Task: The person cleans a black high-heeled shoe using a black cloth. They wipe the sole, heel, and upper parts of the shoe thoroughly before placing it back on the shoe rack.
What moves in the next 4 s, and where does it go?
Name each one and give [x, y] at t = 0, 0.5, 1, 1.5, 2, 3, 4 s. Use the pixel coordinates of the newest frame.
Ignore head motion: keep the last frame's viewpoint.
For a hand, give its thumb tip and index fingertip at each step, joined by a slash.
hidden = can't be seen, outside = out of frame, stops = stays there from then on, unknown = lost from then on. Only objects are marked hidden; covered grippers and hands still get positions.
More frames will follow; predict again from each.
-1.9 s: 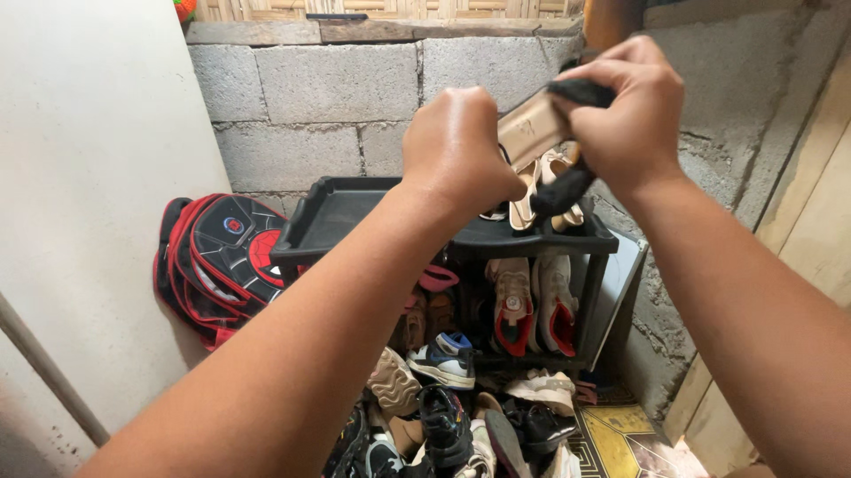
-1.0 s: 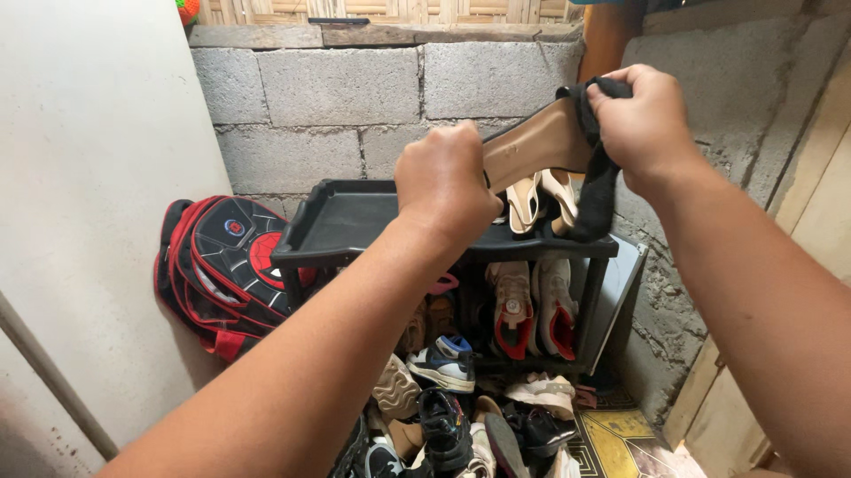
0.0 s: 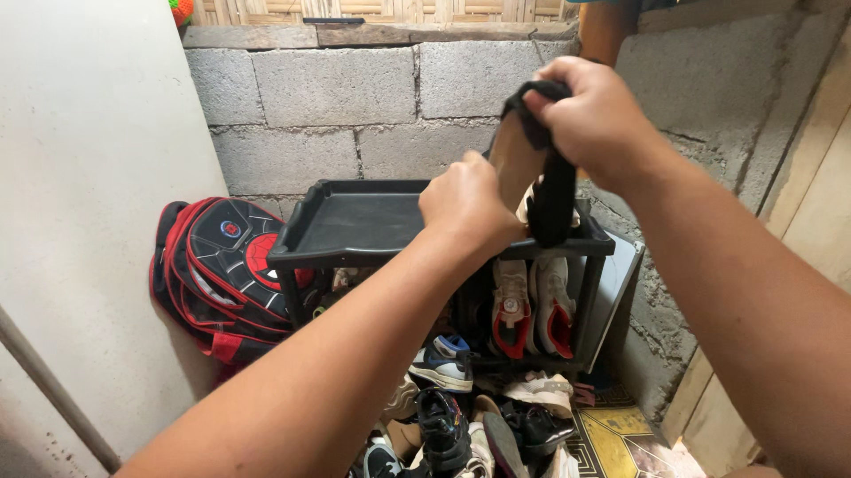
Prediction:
black high-heeled sandal with beige insole: [516, 159] [499, 214] [502, 225] [502, 225] [499, 216] [520, 220] [522, 194]
black cloth: [555, 183] [611, 141] [574, 155] [603, 134] [571, 150] [579, 167] [580, 155]
left hand: [514, 231]/[477, 189] [520, 144]/[510, 129] [534, 151]/[527, 142] [535, 151]/[534, 152] [533, 145]/[529, 141] [543, 130]/[565, 154] [575, 117]/[570, 124]
right hand: [526, 98]/[523, 97] [582, 43]/[602, 34] [536, 92]/[532, 73] [563, 71]/[571, 53] [527, 109]/[529, 94] [569, 43]/[553, 56] [557, 39]/[548, 40]

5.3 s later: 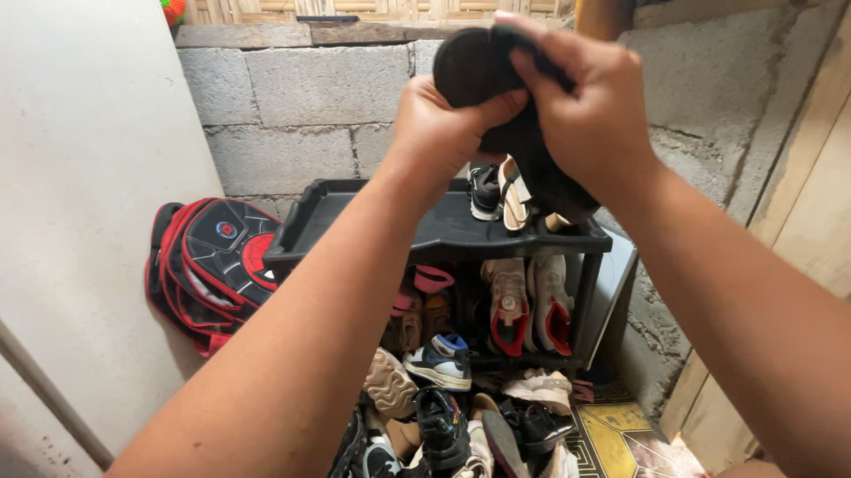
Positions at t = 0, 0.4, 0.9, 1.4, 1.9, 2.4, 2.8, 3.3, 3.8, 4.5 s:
black high-heeled sandal with beige insole: [516, 130] [526, 122] [493, 138] [499, 152] [490, 156] [486, 158] [510, 132] [501, 133] [515, 129] [518, 181]
black cloth: [543, 139] [611, 104] [558, 167] [587, 135] [536, 125] [556, 167] [670, 74] [578, 128] [606, 93] [580, 148]
left hand: [527, 101]/[521, 97] [500, 92]/[499, 84] [417, 90]/[482, 122] [480, 193]/[495, 179] [487, 192]/[506, 179] [480, 196]/[495, 183] [480, 197]/[492, 177] [470, 190]/[478, 176] [494, 175]/[523, 173] [516, 156]/[560, 175]
right hand: [563, 54]/[547, 47] [621, 34]/[608, 43] [520, 114]/[504, 99] [610, 107]/[563, 100] [538, 134]/[511, 117] [553, 127]/[523, 109] [610, 42]/[597, 33] [589, 110]/[572, 112] [641, 16]/[619, 24] [604, 144]/[582, 131]

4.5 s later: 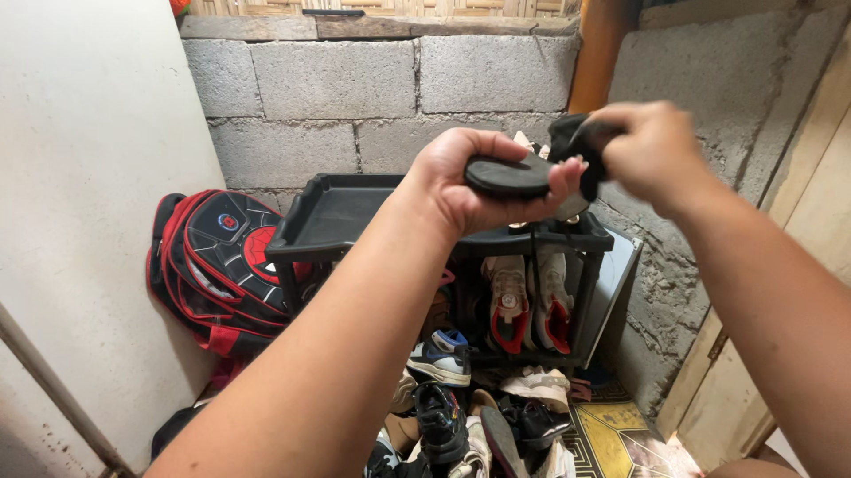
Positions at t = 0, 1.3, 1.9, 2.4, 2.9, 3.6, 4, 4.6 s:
black high-heeled sandal with beige insole: [521, 175] [504, 144] [485, 125] [488, 144] [478, 165] [485, 162] [517, 123] [539, 143]
black cloth: [582, 143] [544, 106] [592, 129] [581, 146] [573, 83] [581, 52] [579, 59] [578, 72]
left hand: [520, 149]/[563, 170] [503, 119]/[518, 119] [471, 113]/[510, 121] [461, 172]/[505, 171] [477, 78]/[509, 121] [506, 89]/[514, 142] [513, 103]/[517, 153] [536, 122]/[534, 174]
right hand: [607, 139]/[584, 126] [543, 114]/[534, 87] [618, 94]/[609, 99] [542, 133]/[561, 95] [568, 45]/[564, 13] [548, 72]/[541, 61] [563, 67]/[549, 60] [548, 80]/[540, 78]

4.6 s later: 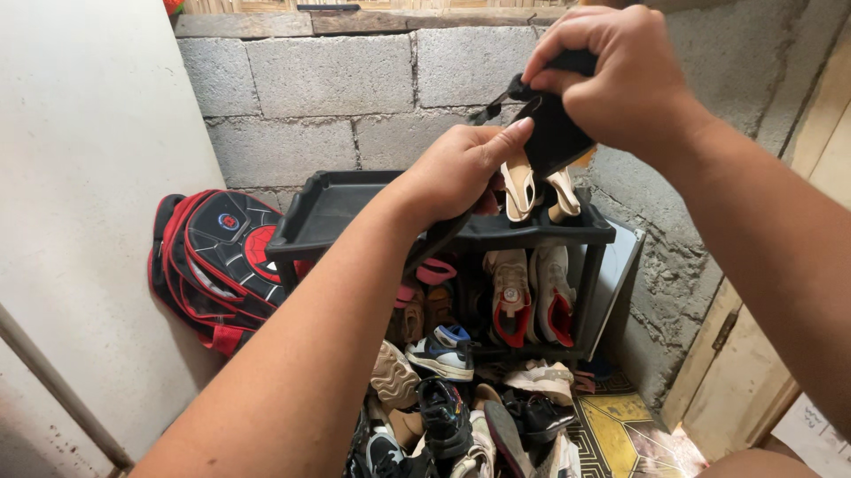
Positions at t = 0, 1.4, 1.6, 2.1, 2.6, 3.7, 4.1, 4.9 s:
black high-heeled sandal with beige insole: [532, 139] [521, 160] [518, 160] [530, 162] [516, 168] [522, 182] [517, 180] [501, 181]
black cloth: [569, 66] [532, 80] [545, 68] [558, 101] [567, 114] [579, 66] [588, 59] [598, 99]
left hand: [528, 119]/[528, 171] [485, 68]/[511, 138] [451, 61]/[514, 110] [487, 57]/[532, 108] [501, 62]/[521, 73] [522, 98]/[529, 72] [513, 94]/[520, 72] [500, 93]/[496, 67]
right hand: [540, 76]/[531, 74] [528, 63]/[517, 68] [527, 65]/[514, 54] [546, 49]/[536, 53] [529, 69]/[529, 85] [566, 54]/[543, 43] [581, 31]/[567, 13] [608, 53]/[599, 41]

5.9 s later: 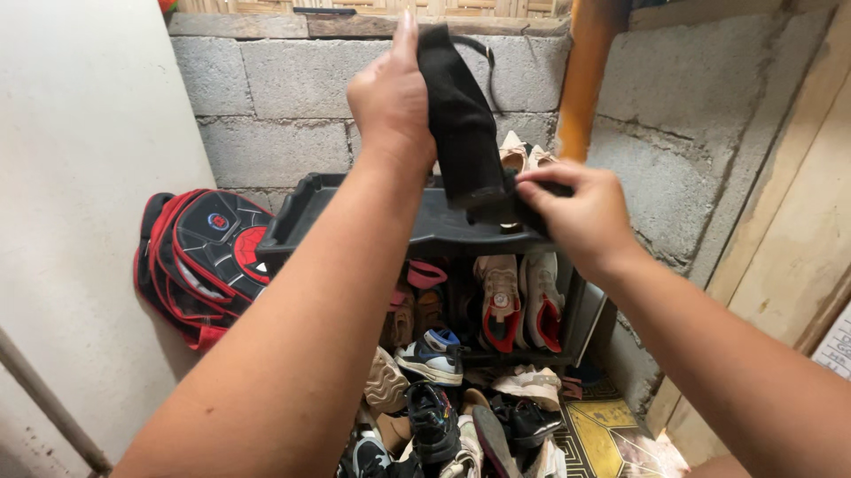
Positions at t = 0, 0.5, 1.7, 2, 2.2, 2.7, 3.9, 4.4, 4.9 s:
black high-heeled sandal with beige insole: [468, 146] [472, 145] [504, 153] [501, 171] [493, 180] [492, 174] [524, 174] [522, 184] [518, 188]
black cloth: [539, 206] [574, 175] [586, 47] [537, 115] [522, 135] [530, 133] [586, 111] [543, 106] [530, 104]
left hand: [408, 18]/[422, 58] [357, 1]/[378, 34] [479, 142]/[490, 168] [499, 148]/[505, 162] [505, 150]/[513, 166] [497, 154]/[499, 164] [528, 135]/[519, 143] [521, 115]/[500, 113] [516, 124]/[503, 114]
right hand: [529, 171]/[521, 165] [582, 150]/[561, 149] outside [524, 118]/[502, 99] [495, 150]/[479, 135] [519, 149]/[504, 139] [562, 79]/[563, 65] [529, 110]/[524, 96] [522, 108]/[499, 83]

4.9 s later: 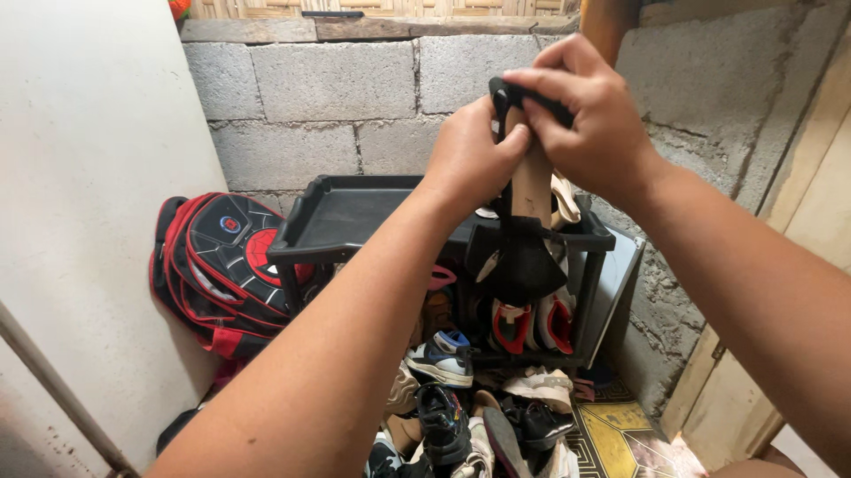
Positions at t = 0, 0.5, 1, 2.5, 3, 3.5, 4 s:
black high-heeled sandal with beige insole: [529, 189] [532, 187] [533, 189] [526, 193] [526, 165] [521, 126] [532, 134]
black cloth: [543, 104] [566, 92] [602, 101] [579, 134] [579, 125] [569, 105] [569, 108]
left hand: [528, 124]/[514, 114] [536, 126]/[519, 132] [535, 131]/[521, 134] [530, 131]/[529, 123] [519, 95]/[515, 86] [486, 62]/[490, 53] [502, 78]/[506, 73]
right hand: [534, 108]/[511, 83] [564, 87]/[547, 79] [589, 74]/[572, 58] [571, 101]/[555, 91] [575, 71]/[566, 61] [538, 125]/[536, 97] [534, 118]/[534, 99]

